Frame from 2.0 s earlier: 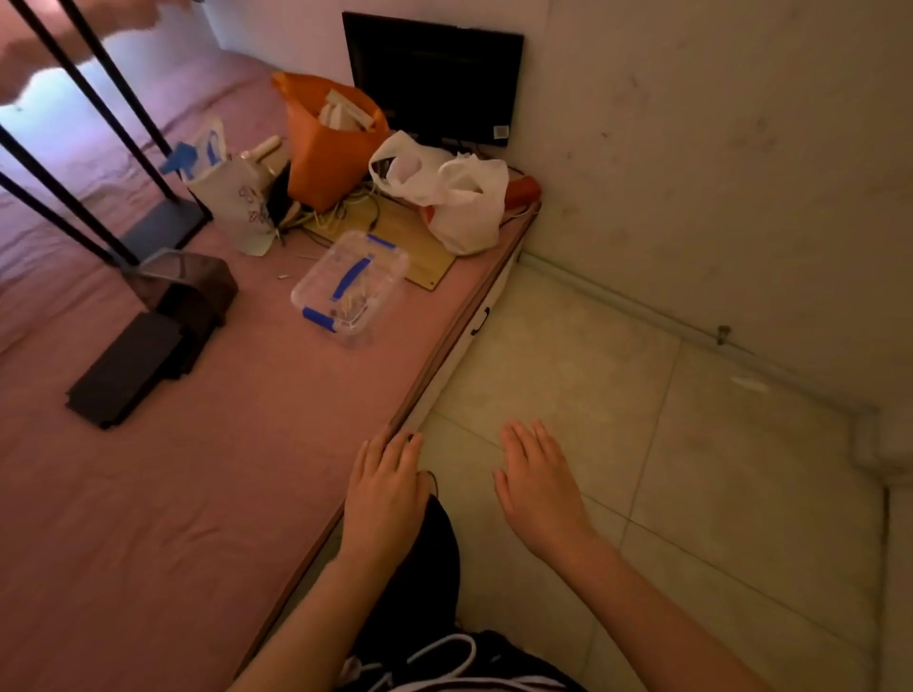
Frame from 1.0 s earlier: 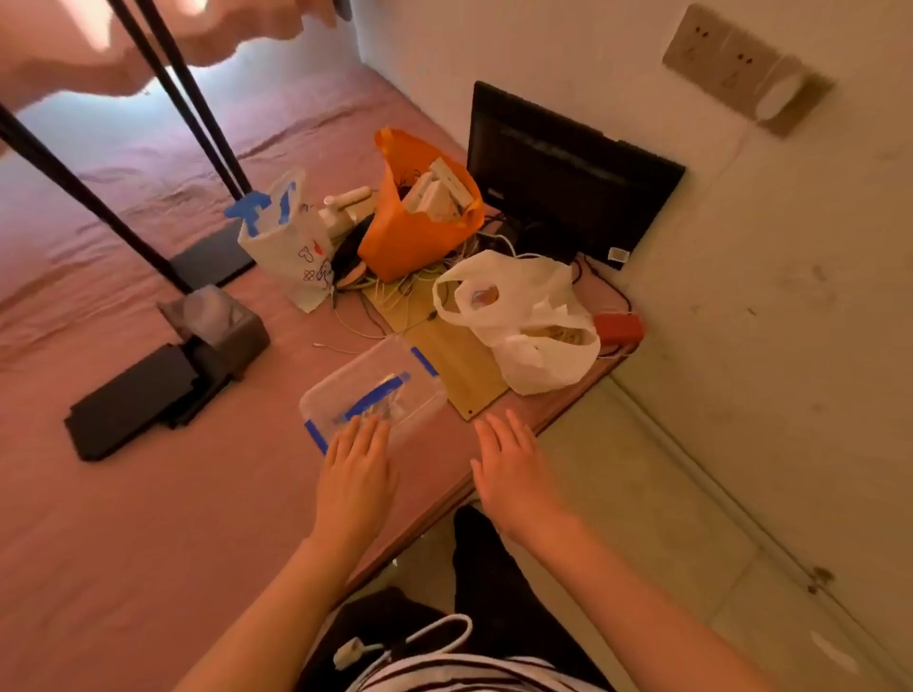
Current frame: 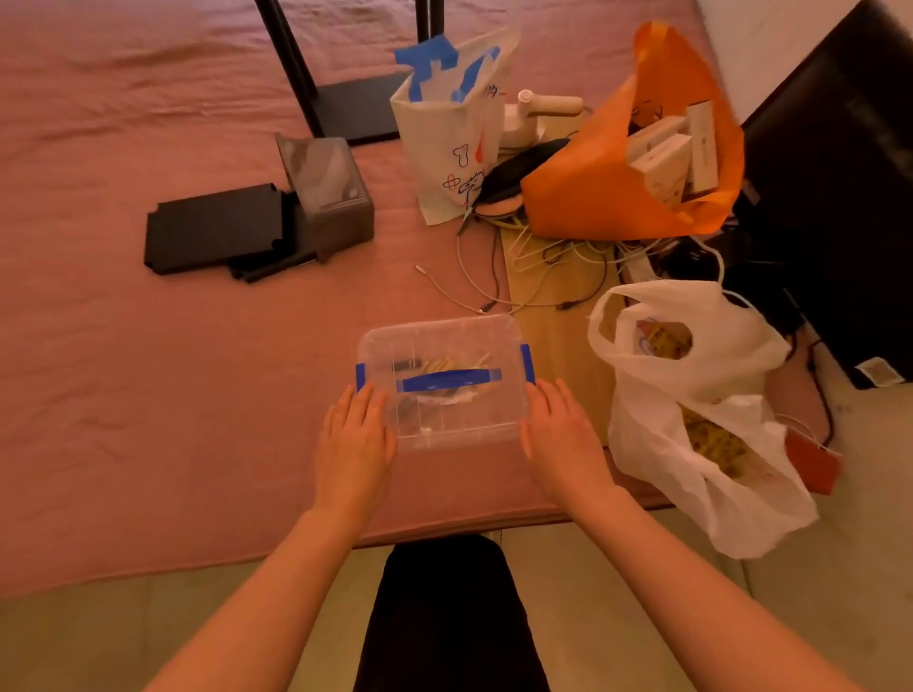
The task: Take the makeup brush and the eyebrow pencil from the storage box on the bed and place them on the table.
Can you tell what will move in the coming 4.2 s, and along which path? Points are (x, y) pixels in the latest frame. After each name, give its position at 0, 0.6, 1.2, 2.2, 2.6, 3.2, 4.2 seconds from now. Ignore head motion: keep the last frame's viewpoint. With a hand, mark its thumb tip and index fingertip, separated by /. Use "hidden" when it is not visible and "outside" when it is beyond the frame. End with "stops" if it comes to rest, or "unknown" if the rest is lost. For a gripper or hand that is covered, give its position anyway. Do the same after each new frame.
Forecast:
clear box lid with blue handle: (445, 378) (445, 378) (445, 378) (445, 378) (444, 379) (437, 318) (436, 288)
left hand: (380, 432)/(375, 398) (375, 385)/(363, 365) (365, 387)/(356, 372) (417, 393)/(415, 366) (430, 394)/(430, 365) (418, 326)/(422, 309) (415, 289)/(418, 283)
right hand: (525, 419)/(531, 383) (503, 365)/(524, 338) (514, 365)/(520, 338) (484, 380)/(479, 350) (461, 393)/(456, 365) (455, 330)/(451, 307) (453, 287)/(448, 278)

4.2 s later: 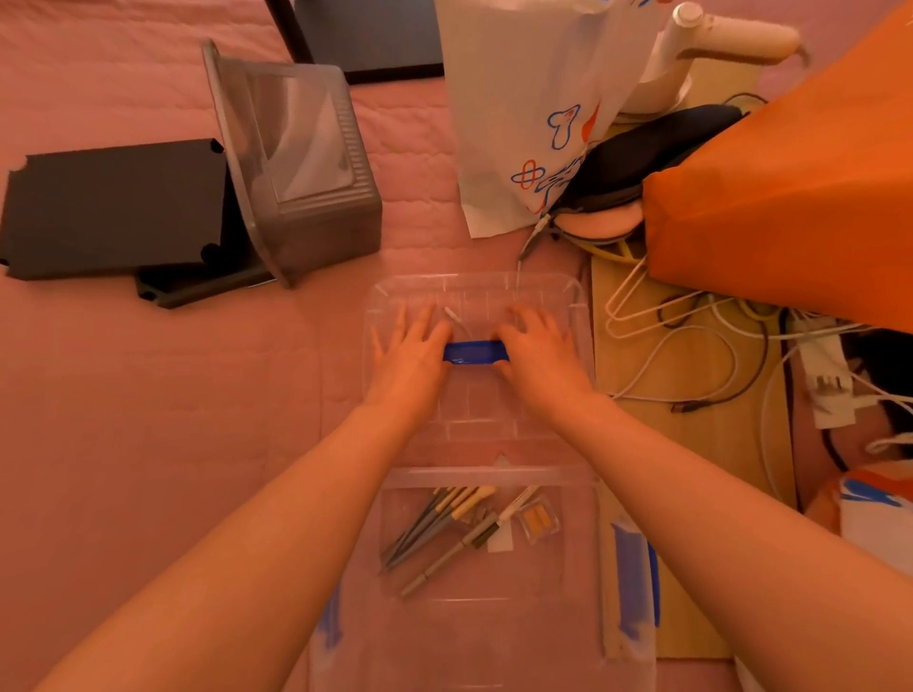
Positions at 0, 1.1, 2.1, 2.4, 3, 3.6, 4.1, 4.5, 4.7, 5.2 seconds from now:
white eyebrow pencil with dark cap: (505, 514) (505, 514) (505, 514) (505, 514) (497, 552) (530, 562) (520, 532) (517, 542) (536, 560) (534, 554)
small black lipstick tube: (411, 493) (411, 493) (411, 493) (411, 493) (411, 493) (405, 494) (422, 487) (429, 500) (433, 507) (447, 525)
clear square case of orange eyeshadow: (536, 521) (536, 521) (536, 521) hidden hidden hidden hidden hidden hidden (519, 547)
left hand: (441, 354)/(447, 342) (433, 428)/(442, 384) (454, 579)/(462, 548) (444, 560)/(450, 533) (461, 555)/(451, 535) (428, 510)/(431, 506) (403, 514)/(403, 482) (412, 516)/(403, 484) (446, 512)/(440, 513) (461, 531)/(467, 525)
right hand: (506, 359)/(498, 338) (511, 436)/(510, 382) (533, 572)/(521, 525) (536, 543)/(514, 503) (534, 552)/(533, 539) (503, 535)/(503, 550) (535, 541)/(554, 503) (527, 551)/(543, 535) (548, 549)/(554, 528) (499, 550)/(511, 530)

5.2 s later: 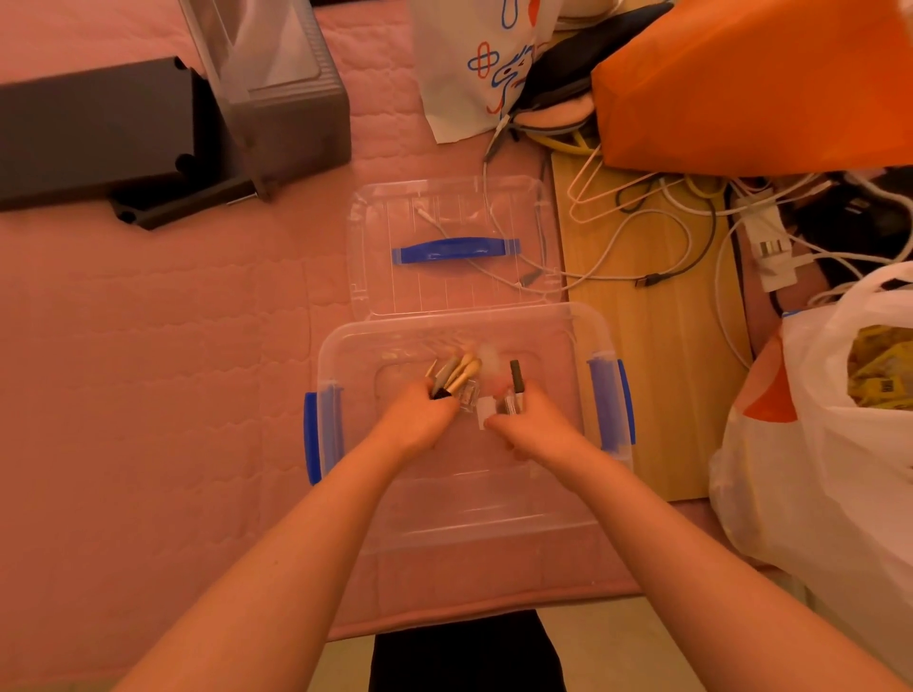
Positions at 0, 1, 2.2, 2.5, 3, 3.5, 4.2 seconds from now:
white eyebrow pencil with dark cap: (519, 399) (543, 414) hidden hidden hidden hidden hidden
long gray eyebrow pencil: hidden (440, 398) outside hidden hidden hidden hidden
small black lipstick tube: (438, 392) (468, 398) outside hidden hidden hidden hidden
clear square case of orange eyeshadow: (506, 407) (527, 409) outside hidden hidden hidden hidden
clear square case of brown eyeshadow: (465, 395) (479, 392) outside hidden hidden hidden hidden
left hand: (452, 398)/(457, 397) (485, 404)/(469, 371) outside unknown
right hand: (488, 410)/(497, 395) (502, 415)/(511, 396) (518, 658)/(486, 664) unknown

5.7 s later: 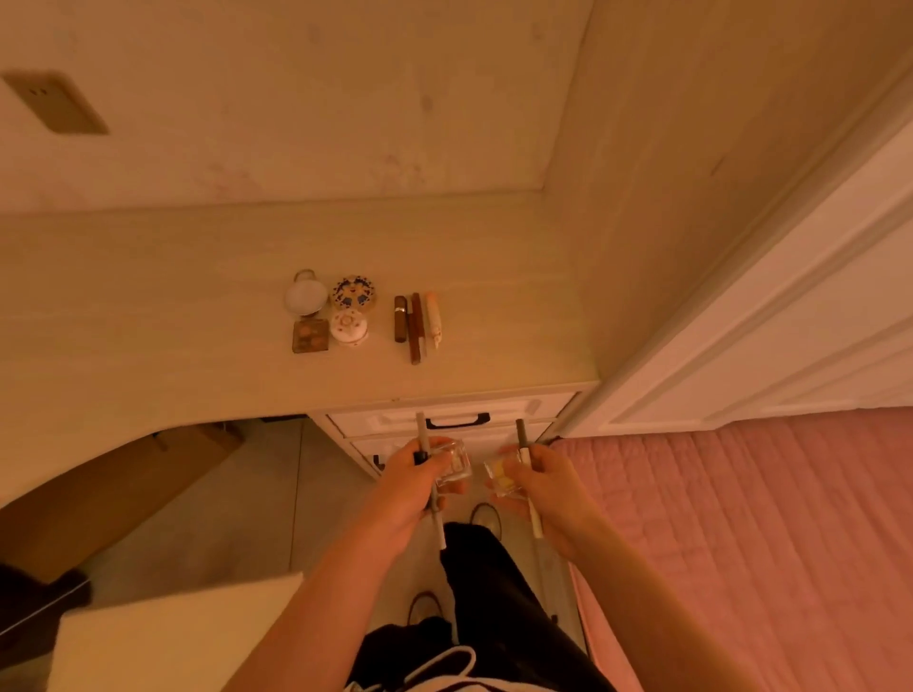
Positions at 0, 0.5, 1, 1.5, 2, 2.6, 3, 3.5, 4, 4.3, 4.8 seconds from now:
white eyebrow pencil with dark cap: (529, 477) (543, 370) (532, 325) (523, 321) (527, 322) (483, 322) (473, 317) (476, 317) (466, 313) (458, 317) (458, 317)
long gray eyebrow pencil: (431, 481) (468, 349) (479, 296) (479, 287) (473, 283) (454, 300) (457, 316) stops
small black lipstick tube: (421, 459) (472, 320) (479, 279) (481, 268) (472, 266) (450, 278) (456, 281) (462, 281) (452, 276) (449, 273) hidden
clear square case of orange eyeshadow: (504, 474) (525, 375) (509, 335) (500, 330) stops
clear square case of brown eyeshadow: (451, 461) (482, 351) (490, 318) (491, 309) stops
left hand: (450, 453)/(458, 443) (483, 339)/(484, 338) (487, 308)/(489, 308) (486, 299)/(483, 303) (477, 297)/(475, 295) (448, 311)/(444, 309) (456, 314)/(445, 305) (455, 309)/(456, 309) (445, 301)/(445, 302) (449, 300)/(446, 300) (447, 313)/(449, 306)
right hand: (506, 465)/(497, 456) (525, 367)/(516, 360) (505, 326)/(513, 327) (497, 321)/(508, 324) (514, 318)/(519, 321) (478, 315)/(475, 310) (472, 316)/(471, 308) (479, 314)/(478, 308) (473, 308)/(471, 305) (472, 314)/(472, 310) (497, 315)/(491, 306)

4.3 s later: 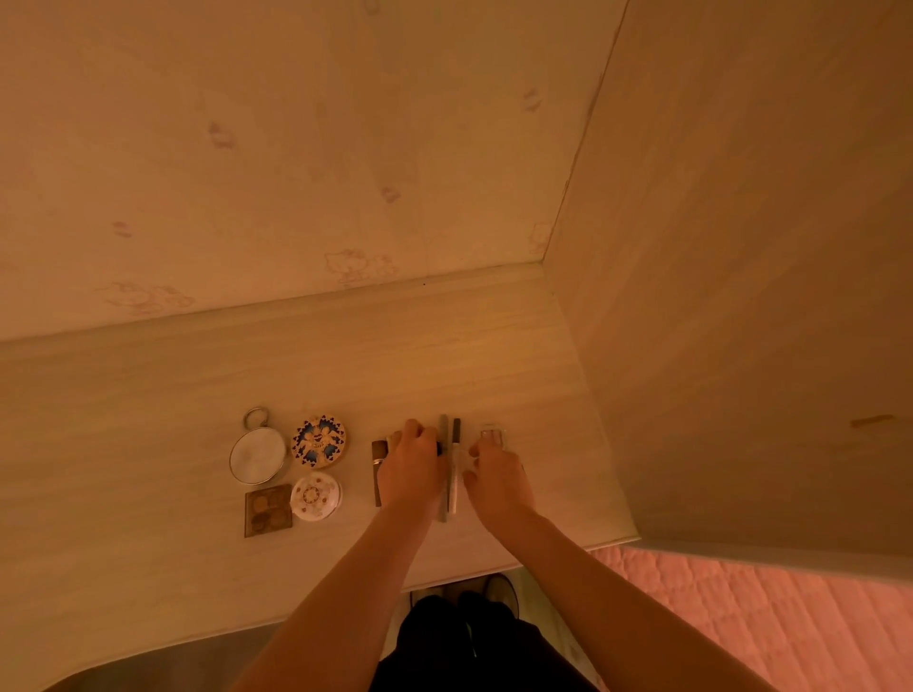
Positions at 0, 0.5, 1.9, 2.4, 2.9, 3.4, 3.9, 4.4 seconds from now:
small black lipstick tube: (438, 451) hidden (453, 635) hidden hidden hidden hidden hidden
left hand: (441, 445)/(437, 440) (440, 476)/(442, 460) outside outside unknown
right hand: (472, 464)/(471, 452) (504, 482)/(496, 460) outside outside unknown

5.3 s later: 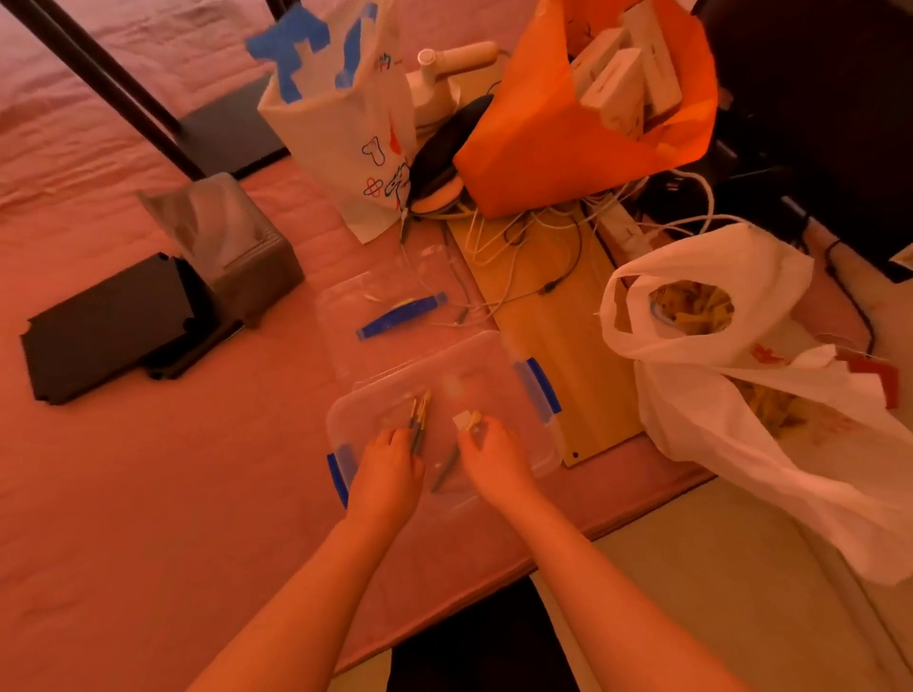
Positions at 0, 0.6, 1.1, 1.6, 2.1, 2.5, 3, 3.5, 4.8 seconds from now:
small bunch of gray-handled makeup brushes: (418, 425) (416, 414) (414, 418) (412, 420) (404, 432) (400, 445) (402, 439) (399, 494) outside
larger bunch of gray-handled makeup brushes: (451, 462) (453, 460) (468, 417) (440, 413) (451, 420) (436, 417) (459, 423) (469, 469) outside
left hand: (409, 451)/(412, 441) (411, 429)/(408, 422) (412, 432)/(404, 426) (410, 430)/(399, 433) (412, 432)/(406, 436) (406, 452)/(412, 454) (400, 441)/(413, 436) (407, 475)/(419, 461) outside
right hand: (462, 428)/(477, 422) (448, 440)/(450, 435) (457, 409)/(469, 412) (419, 413)/(435, 416) (439, 404)/(455, 406) (429, 418)/(435, 418) (438, 415)/(443, 419) (434, 461)/(425, 463) outside

